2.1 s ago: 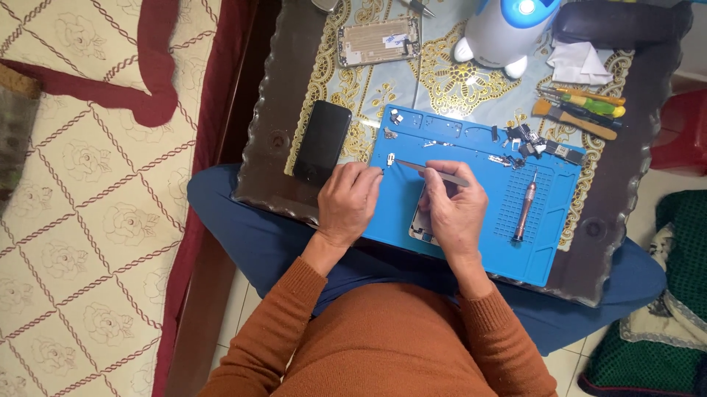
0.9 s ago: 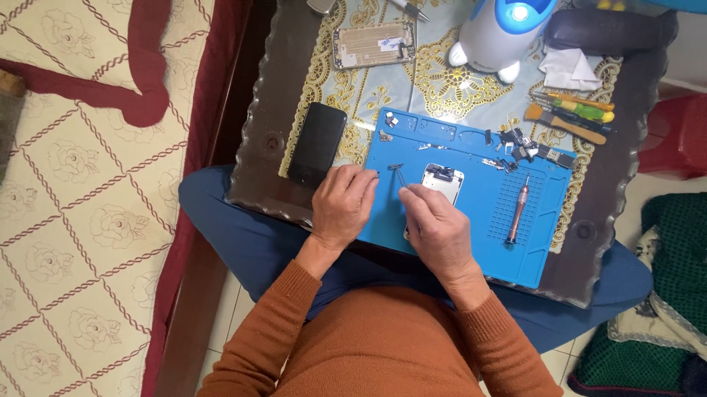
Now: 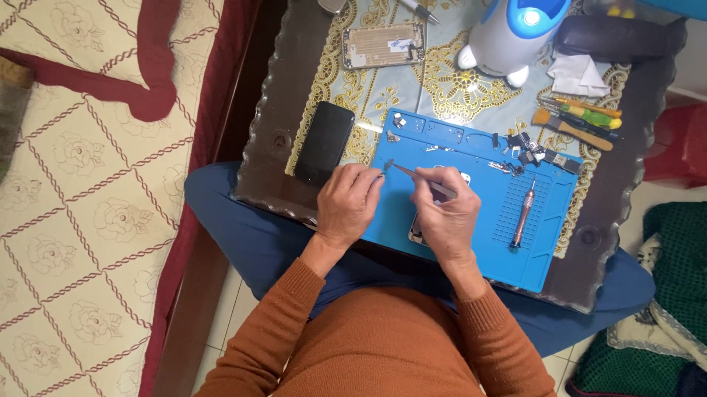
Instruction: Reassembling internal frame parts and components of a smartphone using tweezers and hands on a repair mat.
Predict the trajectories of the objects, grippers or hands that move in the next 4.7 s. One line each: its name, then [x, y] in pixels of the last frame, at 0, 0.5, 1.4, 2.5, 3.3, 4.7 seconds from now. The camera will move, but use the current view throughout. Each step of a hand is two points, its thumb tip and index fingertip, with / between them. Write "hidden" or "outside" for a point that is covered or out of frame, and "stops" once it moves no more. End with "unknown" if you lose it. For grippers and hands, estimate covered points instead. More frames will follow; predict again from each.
metal tweezers: [424, 180] [422, 185] [466, 213] [473, 217] [478, 210] [478, 210]
small metal bracket: [389, 164] [399, 165] [385, 170] [383, 182] [391, 181] [390, 175]
left hand: [383, 176]/[380, 172] [383, 177]/[379, 172] [383, 179]/[378, 176] [377, 182]/[377, 179] [392, 188]/[386, 186] [388, 195]/[387, 190]
right hand: [418, 177]/[414, 172] [424, 183]/[415, 176] [468, 213]/[463, 209] [471, 245]/[462, 230] [464, 241]/[454, 228] [404, 210]/[402, 199]

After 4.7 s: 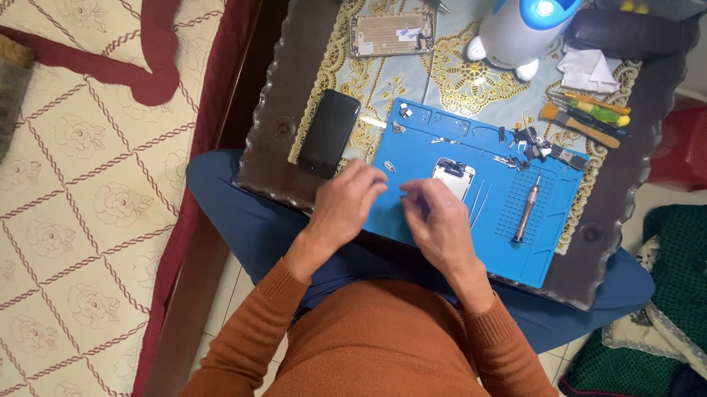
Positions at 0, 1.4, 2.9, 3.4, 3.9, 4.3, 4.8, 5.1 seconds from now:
left hand: [387, 186]/[386, 182] [382, 159]/[379, 156] [387, 167]/[382, 163] [395, 167]/[385, 158] [387, 170]/[376, 166] [385, 168]/[377, 165] stops
right hand: [403, 202]/[401, 191] [395, 161]/[389, 153] [398, 177]/[402, 172] stops

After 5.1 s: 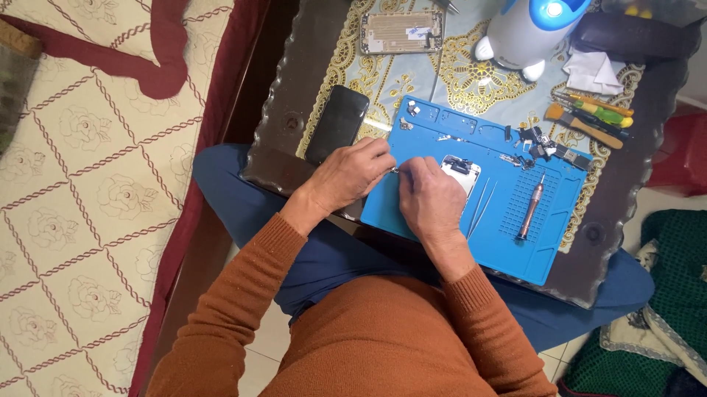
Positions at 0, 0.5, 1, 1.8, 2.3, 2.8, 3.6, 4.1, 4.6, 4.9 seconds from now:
left hand: [389, 164]/[381, 168] [388, 164]/[382, 169] [381, 168]/[380, 165] [380, 182]/[378, 180] stops
right hand: [407, 176]/[406, 173] [407, 175]/[406, 172] [408, 175]/[407, 175] [408, 172]/[410, 168] [407, 172]/[408, 164] [407, 174]/[403, 161] [406, 177]/[404, 167] [405, 176]/[402, 164] [407, 172]/[402, 158] [407, 171]/[402, 156]

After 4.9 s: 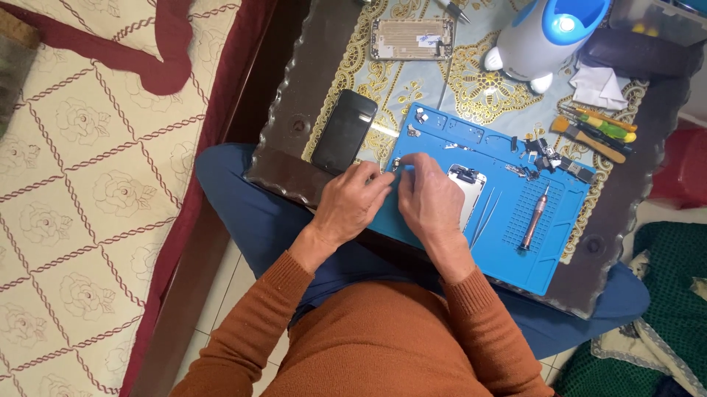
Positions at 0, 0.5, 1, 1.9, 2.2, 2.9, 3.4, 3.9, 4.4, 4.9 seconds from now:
left hand: [386, 182]/[387, 179] [382, 179]/[386, 179] [381, 179]/[385, 179] [381, 179]/[381, 177] [381, 177]/[382, 176] [380, 178]/[381, 177] [381, 176]/[382, 173] [386, 174]/[387, 165] [386, 166]/[385, 165] [388, 164]/[387, 163]

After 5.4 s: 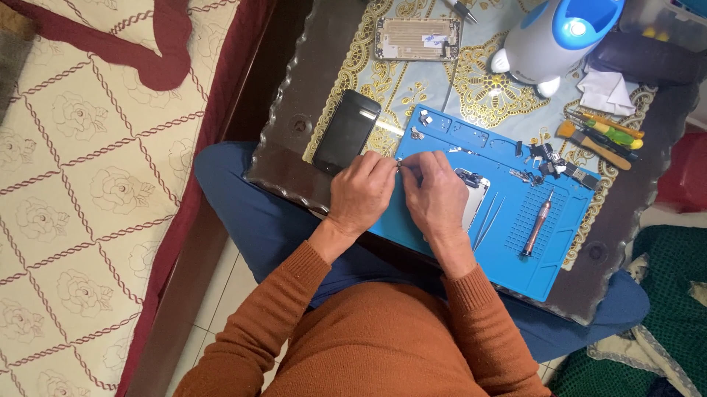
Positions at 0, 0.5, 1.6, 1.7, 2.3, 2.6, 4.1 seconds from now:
left hand: [392, 166]/[392, 163] [392, 164]/[392, 160] [392, 163]/[392, 161] [392, 163]/[392, 161] [407, 217]/[411, 214] [430, 224]/[432, 222] [457, 207]/[462, 187]
right hand: [407, 170]/[407, 166] [406, 171]/[408, 164] [407, 170]/[408, 164] [406, 170]/[409, 163] [492, 232]/[493, 230] [484, 259]/[488, 257] [484, 247]/[483, 244]

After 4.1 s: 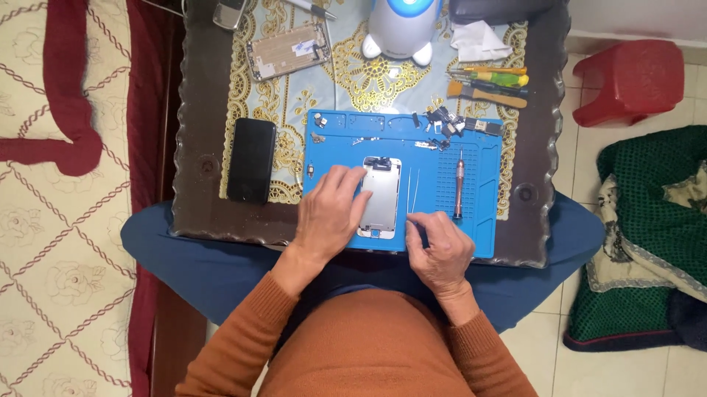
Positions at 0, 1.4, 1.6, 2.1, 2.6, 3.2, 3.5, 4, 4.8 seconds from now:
metal tweezers: [412, 198] [410, 198] [413, 198] [420, 195] [432, 191] [431, 188] stops
white phone screen assembly: [380, 197] [344, 225] [345, 224] [353, 206] [349, 201] [355, 203] [356, 206] [358, 206] [363, 210]
left hand: [369, 191]/[366, 171] [323, 218]/[317, 203] [330, 221]/[322, 195] [338, 221]/[329, 188] [334, 217]/[323, 184] [329, 212]/[320, 177] [332, 216]/[324, 181] [331, 214]/[324, 180] [348, 215]/[334, 177]
right hand: [410, 220]/[408, 217] [407, 223]/[402, 220] [412, 220]/[405, 217] [414, 225]/[413, 209] [430, 229]/[415, 205] [422, 220]/[399, 204] stops

